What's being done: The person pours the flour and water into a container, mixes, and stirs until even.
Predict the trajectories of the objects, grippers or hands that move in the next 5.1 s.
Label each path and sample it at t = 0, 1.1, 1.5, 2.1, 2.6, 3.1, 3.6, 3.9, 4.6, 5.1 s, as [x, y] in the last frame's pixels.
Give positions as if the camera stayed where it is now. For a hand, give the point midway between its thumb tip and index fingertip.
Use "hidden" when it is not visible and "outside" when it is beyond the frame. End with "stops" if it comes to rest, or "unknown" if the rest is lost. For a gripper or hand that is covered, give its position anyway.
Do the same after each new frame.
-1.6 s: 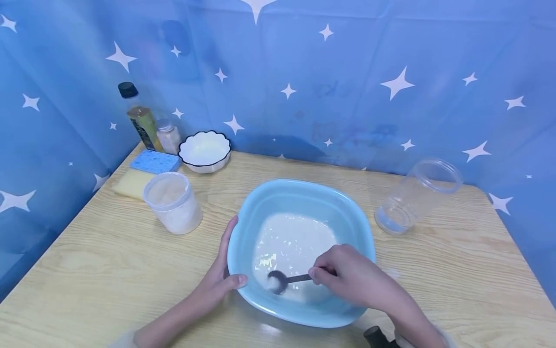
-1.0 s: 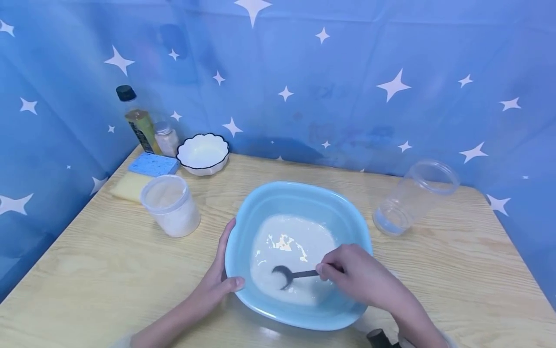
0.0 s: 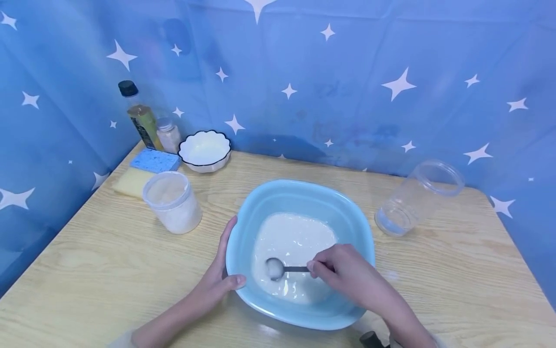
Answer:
dark brown long-handled spoon: [295, 270] [306, 265] [305, 266] [331, 232] [330, 241] [336, 239] [349, 238] [348, 239] [347, 239] [343, 237]
right hand: [321, 276] [329, 272] [326, 269] [354, 237] [354, 242] [355, 244] [376, 246] [377, 243] [364, 229] [355, 223]

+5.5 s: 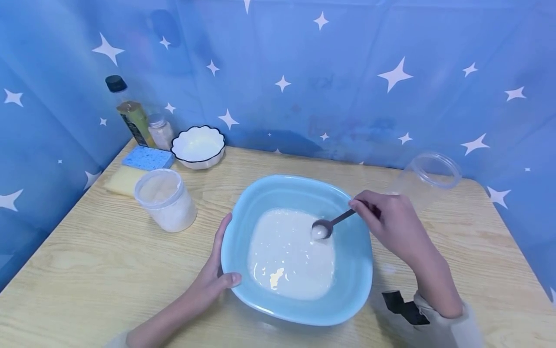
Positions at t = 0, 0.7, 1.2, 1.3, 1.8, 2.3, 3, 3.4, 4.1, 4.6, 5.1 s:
dark brown long-handled spoon: [341, 217] [342, 228] [337, 238] [338, 238] [336, 221] [329, 244] [336, 238] [309, 246] [304, 219] [301, 222] [337, 229]
right hand: [359, 209] [354, 217] [353, 223] [352, 223] [349, 211] [342, 230] [352, 230] [331, 235] [331, 216] [326, 220] [357, 226]

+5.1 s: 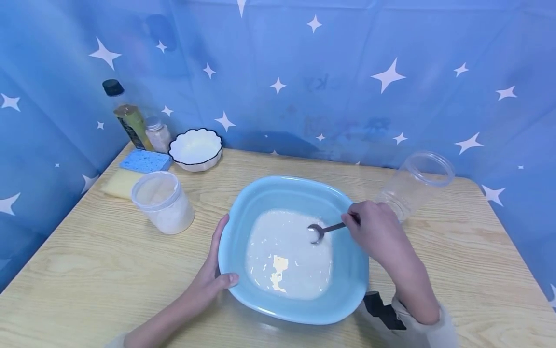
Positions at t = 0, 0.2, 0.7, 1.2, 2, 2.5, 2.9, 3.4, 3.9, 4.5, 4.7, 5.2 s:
dark brown long-handled spoon: [333, 228] [336, 234] [343, 222] [335, 245] [341, 238] [343, 237] [337, 249] [338, 238] [331, 220] [335, 212] [323, 218] [318, 215]
right hand: [353, 224] [359, 223] [365, 215] [350, 238] [354, 230] [361, 232] [354, 240] [355, 230] [346, 215] [351, 208] [341, 216] [335, 212]

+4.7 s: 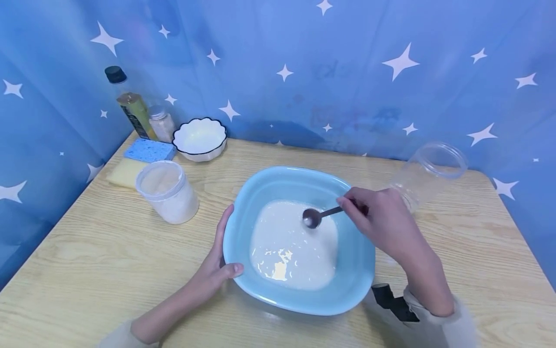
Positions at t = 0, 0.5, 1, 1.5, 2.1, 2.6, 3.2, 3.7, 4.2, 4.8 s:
dark brown long-handled spoon: [330, 212] [324, 208] [338, 209] [339, 218] [324, 221] [336, 228] [341, 225] [337, 246] [347, 241] [338, 212]
right hand: [349, 209] [342, 205] [359, 204] [362, 210] [349, 213] [355, 217] [366, 216] [359, 231] [365, 232] [363, 207]

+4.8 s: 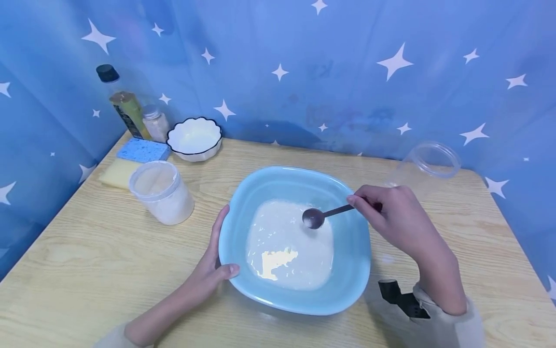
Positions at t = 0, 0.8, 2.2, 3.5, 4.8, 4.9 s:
dark brown long-handled spoon: [334, 212] [305, 224] [282, 236] [275, 248] [296, 238] [293, 243]
right hand: [358, 206] [330, 217] [308, 232] [297, 244] [319, 238] [320, 237]

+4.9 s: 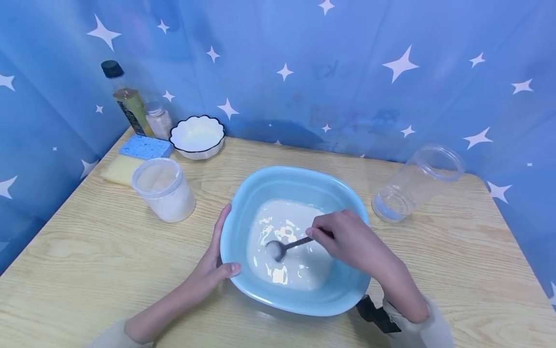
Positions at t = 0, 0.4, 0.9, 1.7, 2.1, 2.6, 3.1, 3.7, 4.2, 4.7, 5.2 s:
dark brown long-handled spoon: [295, 244] [330, 253] [337, 245] [330, 262] [329, 239] [292, 260] [320, 252] [313, 241] [324, 251] [323, 233] [322, 232]
right hand: [322, 238] [353, 241] [360, 238] [351, 251] [351, 234] [316, 255] [341, 249] [343, 235] [350, 239] [347, 232] [344, 227]

